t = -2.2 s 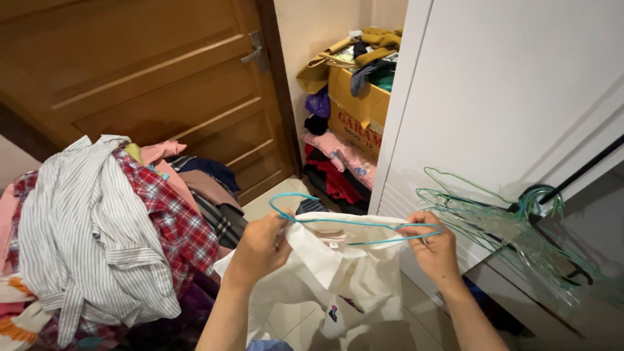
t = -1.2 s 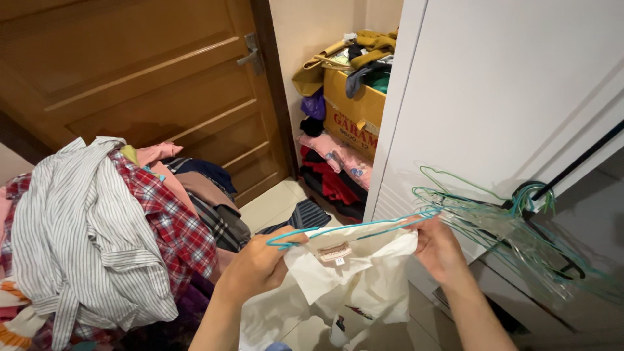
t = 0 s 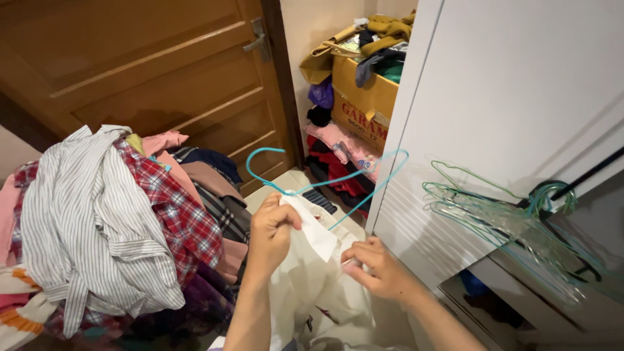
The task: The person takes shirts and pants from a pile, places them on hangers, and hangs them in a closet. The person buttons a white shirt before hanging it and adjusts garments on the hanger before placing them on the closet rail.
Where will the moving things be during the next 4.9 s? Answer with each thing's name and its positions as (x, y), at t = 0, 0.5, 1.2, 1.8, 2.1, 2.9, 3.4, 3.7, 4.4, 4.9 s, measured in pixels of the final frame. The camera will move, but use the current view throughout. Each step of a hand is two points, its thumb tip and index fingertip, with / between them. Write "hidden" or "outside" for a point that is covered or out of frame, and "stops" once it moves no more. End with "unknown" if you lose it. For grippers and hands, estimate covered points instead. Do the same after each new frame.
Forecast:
white collared shirt: (317, 283) (355, 276) (369, 283) (392, 300) (410, 309) (404, 289) (389, 263) (384, 269) (404, 278) (414, 269)
teal wire hanger: (317, 190) (341, 221) (358, 226) (384, 234) (410, 237) (378, 237) (379, 227) (382, 224) (431, 241) (481, 239)
left hand: (287, 223)/(296, 223) (358, 262)/(346, 252) (365, 261)/(361, 259) (381, 269)/(376, 270) (404, 272)/(402, 274) (368, 229)/(350, 243) (357, 225)/(348, 228) (371, 225)/(360, 225) (409, 251)/(393, 246) (333, 205)/(336, 206)
right hand: (349, 267)/(348, 263) (353, 248)/(356, 251) (369, 257)/(372, 257) (396, 278)/(394, 274) (414, 277)/(415, 279) (487, 273)/(481, 269) (487, 259)/(489, 257) (451, 283)/(453, 279) (439, 249)/(439, 244) (490, 246)/(499, 248)

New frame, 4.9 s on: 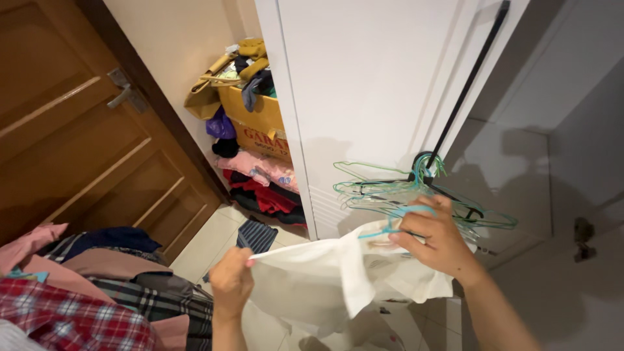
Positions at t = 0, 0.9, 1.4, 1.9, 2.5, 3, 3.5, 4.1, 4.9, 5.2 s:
white collared shirt: (341, 288) (362, 289) (360, 283) (335, 291) (310, 301) (317, 292) (326, 288) (300, 291) (307, 337) outside
teal wire hanger: (385, 234) (349, 227) (344, 224) (314, 234) (291, 240) (291, 236) (299, 229) (294, 234) (246, 318) outside
white closet door with black handle: (380, 112) (380, 112) (380, 112) (380, 112) (380, 112) (380, 112) (380, 112) (380, 112) (381, 114) (364, 135)
left hand: (247, 255)/(250, 256) (291, 248)/(286, 246) (308, 239)/(305, 234) (275, 243)/(276, 239) (248, 256)/(248, 251) (253, 261)/(255, 253) (264, 252)/(265, 245) (252, 256)/(254, 251) outside outside
right hand: (393, 238)/(401, 236) (417, 232)/(418, 228) (436, 214)/(437, 215) (415, 233)/(419, 243) (369, 234)/(371, 232) (385, 221)/(390, 220) (403, 209)/(409, 208) (432, 177)/(440, 162) (414, 166)/(426, 157) (383, 196)/(396, 178)

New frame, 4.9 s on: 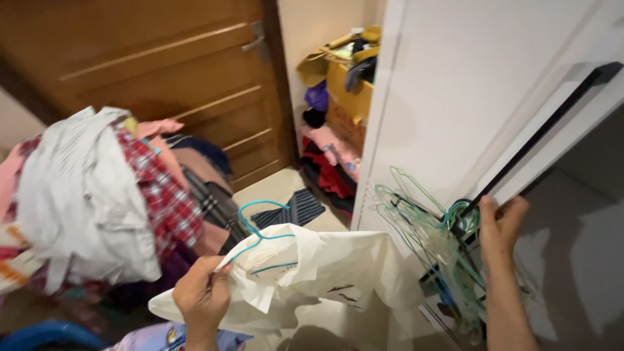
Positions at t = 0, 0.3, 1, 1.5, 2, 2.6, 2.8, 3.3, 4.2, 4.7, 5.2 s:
white collared shirt: (302, 283) (244, 340) outside outside outside outside outside outside outside outside outside
teal wire hanger: (265, 244) (198, 325) outside (162, 319) (83, 330) outside outside outside outside stops
white closet door with black handle: (473, 132) (440, 144) (325, 164) (319, 210) stops
left hand: (227, 261)/(223, 261) (154, 345)/(152, 339) outside outside outside unknown
right hand: (485, 199)/(504, 198) (434, 212)/(457, 201) (308, 217)/(324, 182) (283, 279)/(279, 273) (281, 220)/(283, 223) outside outside (108, 339)/(109, 334) outside outside outside

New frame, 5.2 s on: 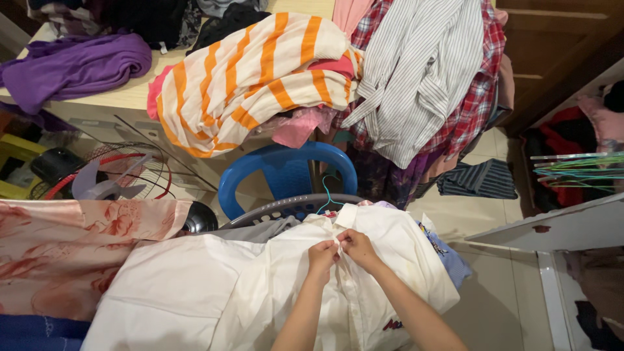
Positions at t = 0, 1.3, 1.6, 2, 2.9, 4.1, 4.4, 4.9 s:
white collared shirt: (341, 283) (342, 284) (340, 286) (342, 284) outside outside outside outside
teal wire hanger: (330, 206) (330, 206) (330, 206) (328, 213) (460, 302) outside outside outside
left hand: (340, 240)/(343, 238) (342, 244)/(343, 247) (306, 231)/(303, 229) (295, 241)/(287, 234) (288, 323)/(307, 315) outside outside outside
right hand: (342, 242)/(339, 239) (343, 242)/(340, 235) (364, 226)/(361, 224) (378, 222)/(376, 212) (577, 340)/(594, 343) outside outside outside

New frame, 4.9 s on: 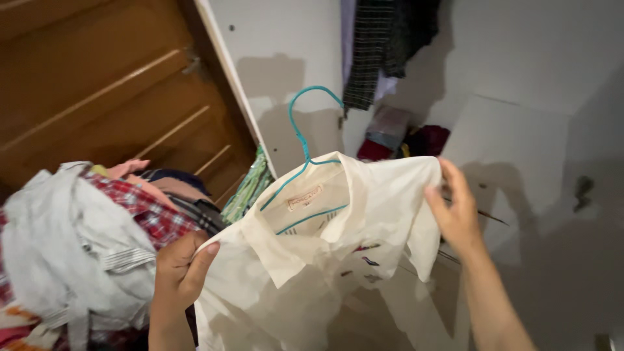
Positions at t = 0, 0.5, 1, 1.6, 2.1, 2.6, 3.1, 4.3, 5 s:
white collared shirt: (317, 263) (327, 256) (328, 236) (409, 119) (394, 81) outside outside outside (375, 4)
teal wire hanger: (309, 178) (320, 169) (325, 136) (407, 68) (397, 41) outside outside hidden hidden
left hand: (213, 243)/(210, 257) (226, 239)/(221, 250) (226, 227)/(223, 245) (327, 151)/(318, 157) (324, 100)/(317, 111) (331, 2)/(319, 17) outside (369, 20)/(356, 15) (365, 135)/(348, 112)
right hand: (427, 187)/(437, 162) (421, 313)/(435, 281) (374, 211)/(399, 173) (416, 131)/(431, 98) (412, 125)/(425, 100) (404, 96)/(413, 77) (421, 29)/(431, 8) (418, 42)/(426, 20) (398, 108)/(408, 85)

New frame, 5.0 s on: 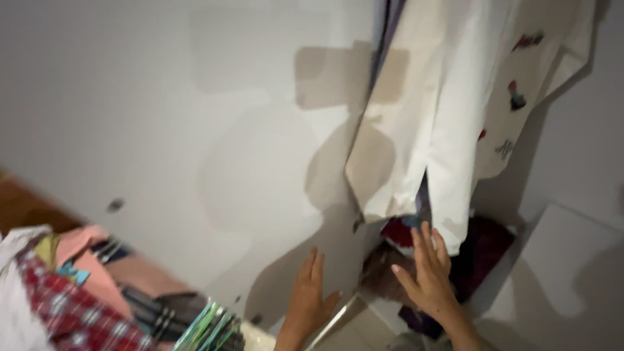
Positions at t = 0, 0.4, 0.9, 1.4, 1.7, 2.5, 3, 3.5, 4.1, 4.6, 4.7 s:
white closet door with black handle: (215, 146) (215, 146) (215, 146) (215, 146) (215, 146) (282, 242) (407, 217) (416, 188) (398, 170) stops
light blue wire hanger: hidden hidden hidden hidden hidden hidden hidden (408, 320) (407, 312) (406, 308) (399, 303)
left hand: (339, 295)/(319, 255) outside/(271, 319) outside outside (201, 338)/(162, 301) outside/(269, 299) (364, 341)/(367, 319) (400, 327)/(404, 318) (401, 315)/(401, 310) (399, 300)/(398, 297) (391, 299)/(389, 297)
right hand: (395, 266)/(417, 230) (354, 337)/(364, 286) outside outside outside outside/(310, 321) (421, 332)/(447, 300) (443, 329)/(462, 296) (451, 336)/(476, 303) (453, 331)/(477, 303) (454, 326)/(481, 300)

